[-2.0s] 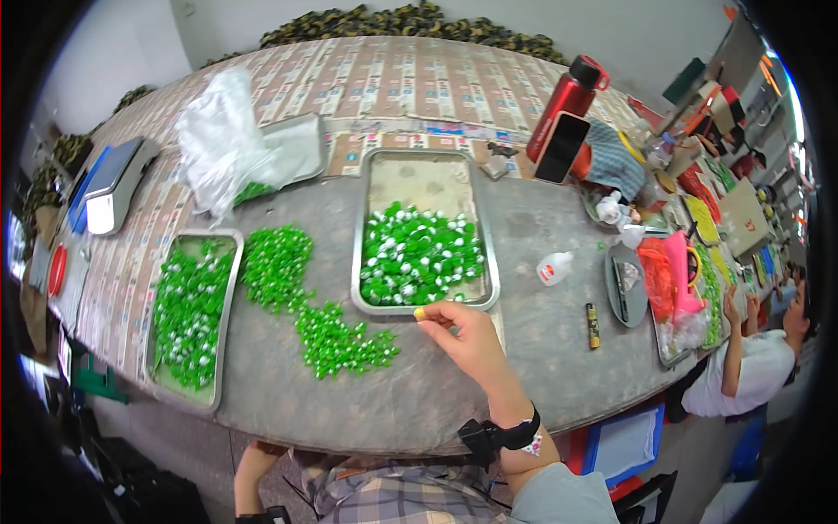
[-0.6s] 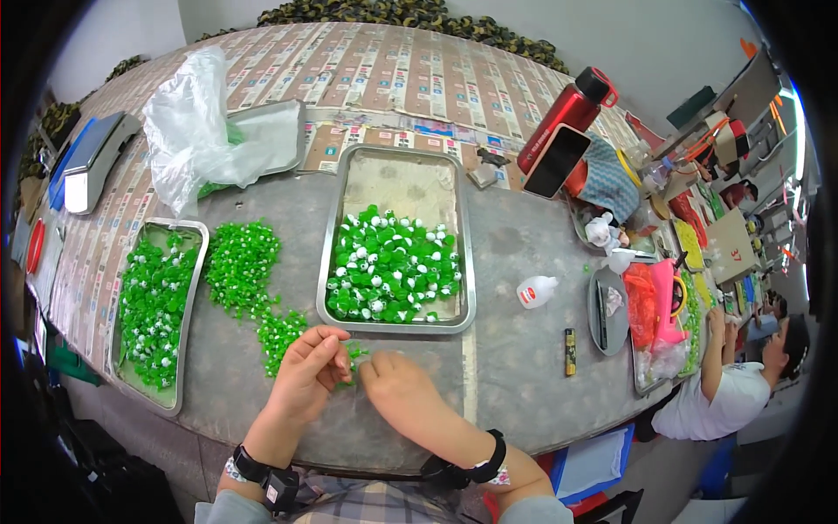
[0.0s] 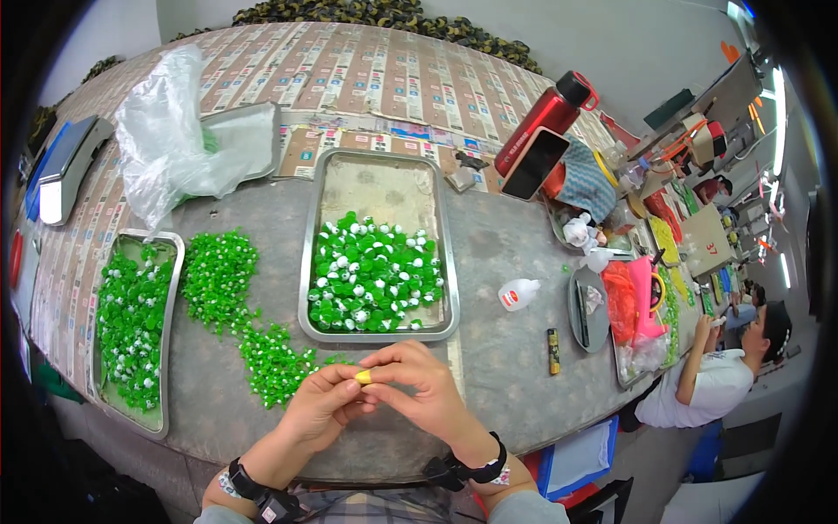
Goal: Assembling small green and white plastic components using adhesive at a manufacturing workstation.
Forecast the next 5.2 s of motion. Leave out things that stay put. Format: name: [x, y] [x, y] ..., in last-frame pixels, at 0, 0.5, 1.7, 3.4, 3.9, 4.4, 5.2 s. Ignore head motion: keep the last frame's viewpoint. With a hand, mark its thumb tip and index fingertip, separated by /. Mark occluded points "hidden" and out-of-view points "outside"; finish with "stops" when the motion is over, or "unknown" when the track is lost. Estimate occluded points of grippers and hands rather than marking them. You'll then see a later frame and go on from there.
white plastic glue bottle: [517, 293] [517, 292] [435, 394] [486, 364] [518, 292] [505, 296] [505, 296]
green and white plastic head piece: hidden hidden hidden hidden hidden [421, 319] [371, 375]
left hand: [352, 378]/[362, 375] [352, 382]/[359, 371] [353, 385]/[355, 384] [355, 386]/[353, 378] [344, 377]/[345, 370] stops
right hand: [375, 388]/[368, 377] [520, 297]/[541, 283] [416, 428]/[457, 380] [478, 381]/[505, 347] [523, 292]/[541, 276] [420, 328]/[426, 317] [380, 383]/[377, 364]

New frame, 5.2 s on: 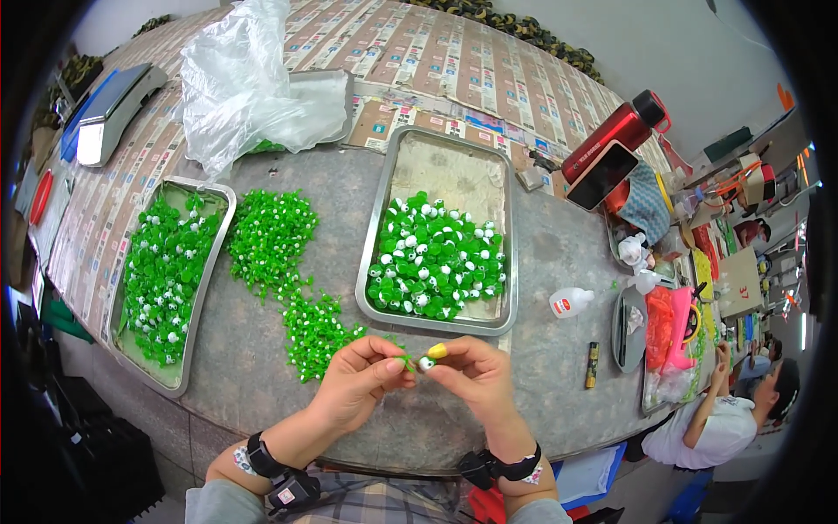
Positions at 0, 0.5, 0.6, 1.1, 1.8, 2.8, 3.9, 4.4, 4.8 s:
white plastic glue bottle: [570, 303] [570, 303] [570, 303] [570, 303] [570, 303] [568, 301] [492, 384] [500, 377] [506, 386]
left hand: [393, 362]/[396, 353] [403, 367]/[403, 361] [406, 369]/[404, 363] [407, 376]/[404, 368] [206, 309]/[221, 295] [395, 369]/[408, 355] [393, 366]/[397, 364] [394, 367]/[394, 368] [395, 368]/[394, 360]
right hand: [433, 373]/[434, 352] [431, 374]/[430, 357] [431, 373]/[430, 356] [431, 368]/[421, 355] [389, 379]/[390, 370] [559, 311]/[577, 294] [464, 410]/[512, 366] [479, 408]/[526, 357] [497, 408]/[532, 362]

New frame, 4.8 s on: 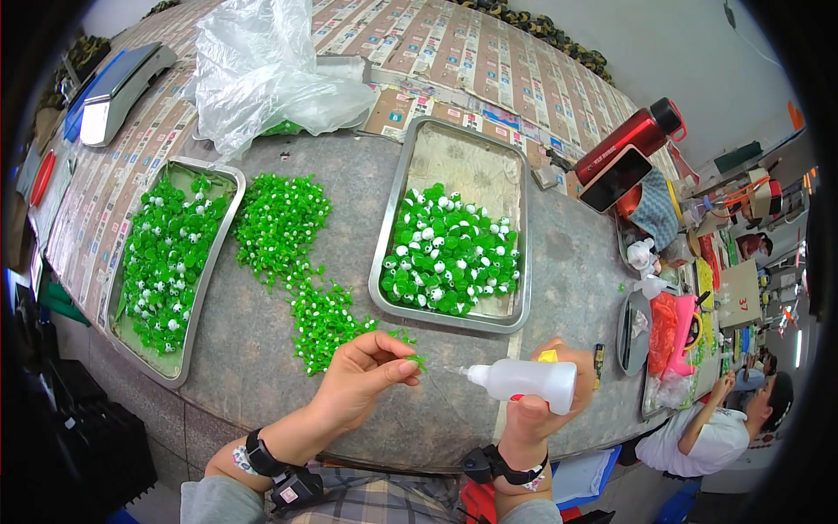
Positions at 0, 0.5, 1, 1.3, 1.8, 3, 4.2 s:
white plastic glue bottle: [526, 384] [522, 380] [584, 306] stops
green and white plastic head piece: hidden hidden hidden hidden [504, 304] [430, 363] [431, 370]
right hand: [518, 406]/[549, 361] [506, 404]/[543, 358] [580, 305]/[593, 292] [590, 306]/[607, 291] [505, 316]/[511, 304] [439, 375]/[439, 355] [439, 373]/[431, 355]

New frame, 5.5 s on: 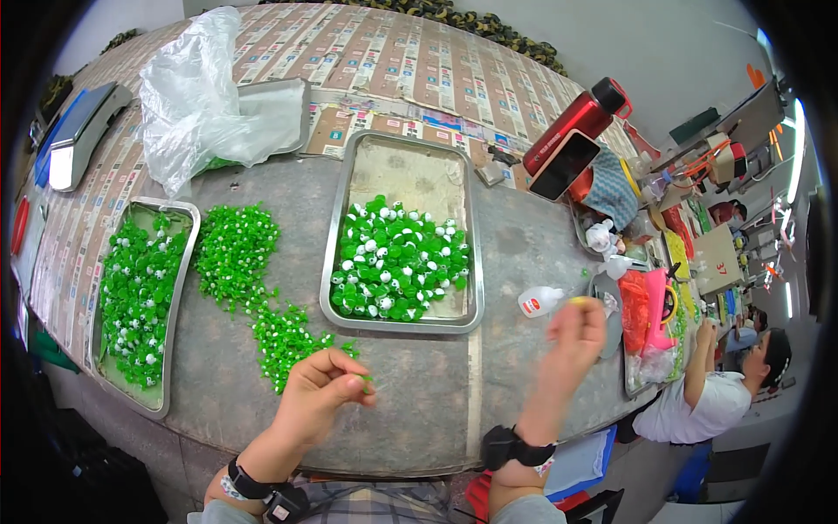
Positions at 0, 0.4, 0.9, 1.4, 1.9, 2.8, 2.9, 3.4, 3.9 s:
white plastic glue bottle: [540, 301] [553, 298] [481, 362] [460, 379] [462, 372] [514, 355] [543, 305] [535, 303] [535, 303]
small green plastic stem piece: [367, 383] [374, 370] [370, 364] [371, 367] [372, 364] [374, 366] [368, 364] [367, 365] [375, 374]
left hand: [366, 383]/[364, 375] [362, 370]/[371, 361] [357, 364]/[360, 358] [358, 366]/[363, 364] [357, 365]/[361, 366] [365, 371]/[360, 360] [358, 368]/[355, 359] [359, 367]/[357, 360] [363, 372]/[359, 365]
right hand: [561, 309]/[568, 306] [536, 299]/[547, 285] [473, 393]/[503, 334] [427, 411]/[477, 356] [436, 402]/[485, 351] [504, 378]/[532, 339] [561, 318]/[563, 301] [562, 295]/[582, 280] [458, 313]/[465, 299]

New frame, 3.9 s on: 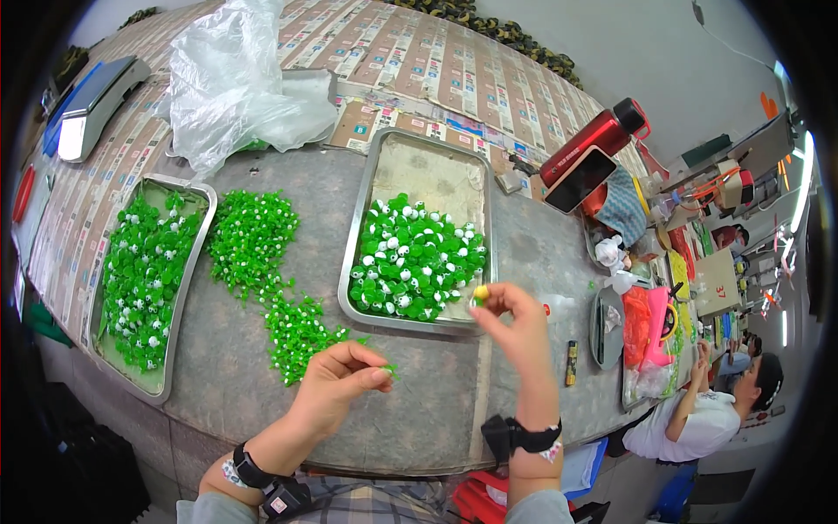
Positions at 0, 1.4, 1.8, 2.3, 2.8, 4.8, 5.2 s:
white plastic glue bottle: [545, 308] [545, 308] [545, 308] [545, 308] [545, 308] [566, 306] [527, 357]
green and white plastic head piece: [477, 301] [402, 368] [402, 368] [155, 291] hidden hidden hidden
small green plastic stem piece: hidden hidden hidden hidden [395, 351] [386, 366] [387, 366]
left hand: [378, 368]/[374, 361] [385, 372]/[382, 365] [384, 373]/[382, 367] [156, 304]/[166, 287] [343, 338]/[356, 337] [375, 366]/[387, 354] [371, 369]/[371, 365]
right hand: [473, 315]/[480, 302] [413, 373]/[406, 357] [410, 370]/[399, 354] [383, 355]/[379, 341] [399, 360]/[393, 341] [542, 310]/[558, 294] [538, 386]/[547, 339]

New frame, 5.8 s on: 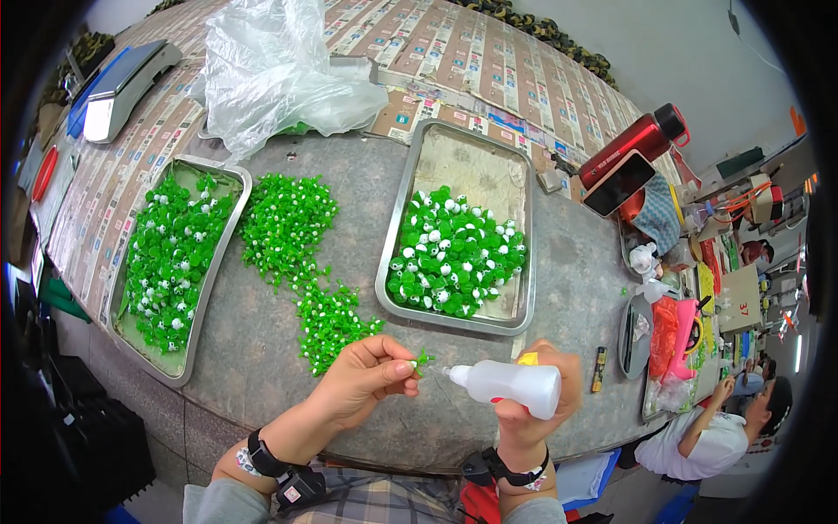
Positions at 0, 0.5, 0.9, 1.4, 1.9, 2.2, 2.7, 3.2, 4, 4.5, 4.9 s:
white plastic glue bottle: [511, 385] [518, 378] [522, 385] [573, 361] [588, 315] stops
small green plastic stem piece: [420, 363] [422, 362] [421, 362] [421, 361] [421, 359] [421, 359] [430, 392] [418, 372] [417, 367] [417, 364] [422, 370]
left hand: [404, 362]/[406, 361] [404, 362]/[408, 364] [407, 369]/[407, 358] [407, 364]/[403, 355] [403, 360]/[400, 349] [399, 357]/[398, 348] [425, 394]/[422, 387] [411, 371]/[406, 363] [403, 360]/[402, 356] [411, 367]/[406, 361] [415, 376]/[412, 366]
right hand: [482, 412]/[526, 371] [491, 405]/[539, 360] [502, 408]/[541, 365] [582, 375]/[593, 345] [599, 311]/[620, 300] [501, 301]/[508, 286] [452, 363]/[445, 340] [444, 375]/[433, 355] [437, 376]/[435, 355] [438, 372]/[438, 355] [438, 369]/[429, 352]

